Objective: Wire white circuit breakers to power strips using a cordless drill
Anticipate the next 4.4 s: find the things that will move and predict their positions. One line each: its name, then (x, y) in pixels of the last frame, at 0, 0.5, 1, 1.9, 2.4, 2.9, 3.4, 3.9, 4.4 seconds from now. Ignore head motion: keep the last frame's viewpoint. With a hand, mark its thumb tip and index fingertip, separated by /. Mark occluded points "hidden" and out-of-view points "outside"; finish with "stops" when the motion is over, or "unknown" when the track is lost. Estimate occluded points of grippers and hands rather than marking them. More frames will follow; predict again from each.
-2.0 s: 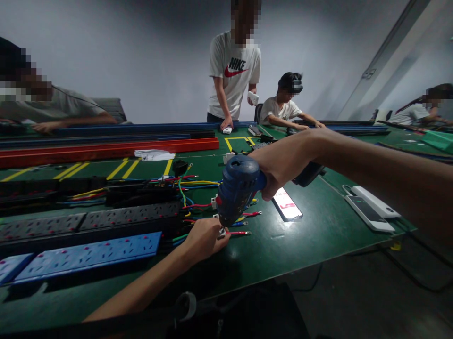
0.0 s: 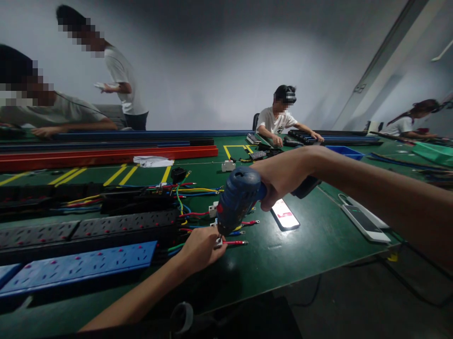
blue cordless drill: (244, 196) (248, 197) (252, 199) hidden hidden (334, 183) (335, 183) (332, 182) (325, 181)
left hand: (223, 243)/(223, 241) (223, 241)/(223, 241) (223, 242)/(224, 238) (223, 243)/(230, 212) (222, 242)/(231, 215) (227, 245)/(232, 219) (225, 245)/(228, 226) (190, 228)/(196, 213) (127, 208)/(128, 205)

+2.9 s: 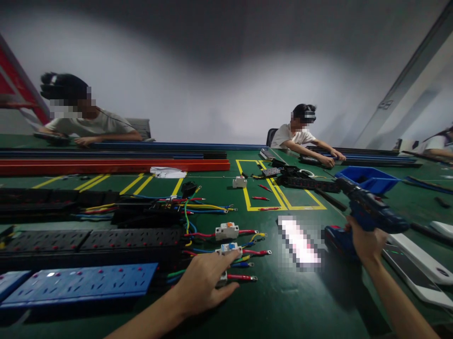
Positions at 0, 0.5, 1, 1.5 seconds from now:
blue cordless drill: (364, 215) (366, 215) (365, 218) (362, 226)
left hand: (233, 284)/(240, 251) (229, 286)/(235, 262) (192, 261)/(200, 244) (133, 226)/(135, 221)
right hand: (350, 216)/(349, 225) (344, 228)/(358, 234) unknown

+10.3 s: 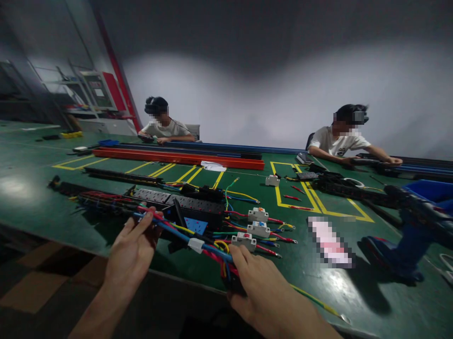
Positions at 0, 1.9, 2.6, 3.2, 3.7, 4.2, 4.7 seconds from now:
dark gray power strip with colored wires: (142, 215) (134, 241) (148, 237) (141, 239) (141, 232) (149, 225) (148, 225)
left hand: (154, 215)/(148, 210) (134, 216)/(112, 215) (122, 223)/(117, 218) (112, 241)/(107, 229) (116, 242)/(113, 229) (131, 233)/(124, 222) (236, 260)/(239, 251)
right hand: (240, 295)/(227, 250) (255, 282)/(239, 256) (263, 278)/(265, 277) (270, 267)/(267, 260) (272, 273)/(270, 259) (265, 277)/(270, 272) (267, 274)/(270, 272)

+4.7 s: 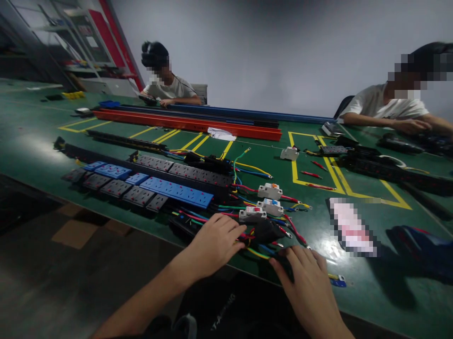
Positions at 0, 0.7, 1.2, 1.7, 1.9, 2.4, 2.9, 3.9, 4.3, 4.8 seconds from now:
left hand: (242, 241)/(246, 231) (242, 246)/(244, 241) (184, 238)/(196, 229) (184, 210)/(193, 206) (192, 198)/(198, 191) (182, 193)/(186, 181) (185, 217)/(195, 213) (192, 196)/(197, 190) (191, 214)/(197, 194) (176, 218)/(174, 190)
right hand: (277, 258)/(280, 255) (284, 250)/(288, 241) (287, 253)/(285, 250) (283, 252)/(281, 250) (283, 252)/(281, 249) (280, 252)/(279, 247) stops

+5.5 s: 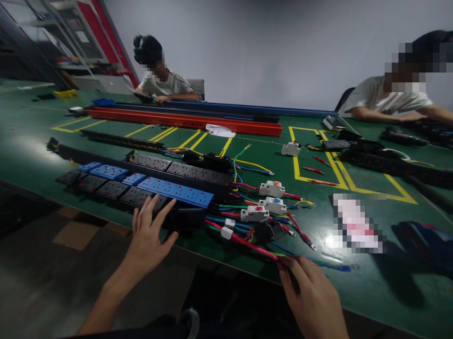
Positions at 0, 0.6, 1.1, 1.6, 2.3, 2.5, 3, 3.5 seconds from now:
left hand: (176, 225)/(174, 201) (245, 256)/(254, 238) (246, 256)/(252, 249) (243, 256)/(256, 247) (246, 252)/(255, 241) (239, 261)/(248, 245) (127, 183)/(103, 181) (138, 180)/(125, 178)
right hand: (283, 266)/(281, 258) (284, 265)/(279, 256) (285, 259)/(280, 252) (267, 247)/(274, 228) (275, 234)/(279, 217) (286, 248)/(291, 223) (280, 256)/(285, 249) (278, 249)/(282, 242)

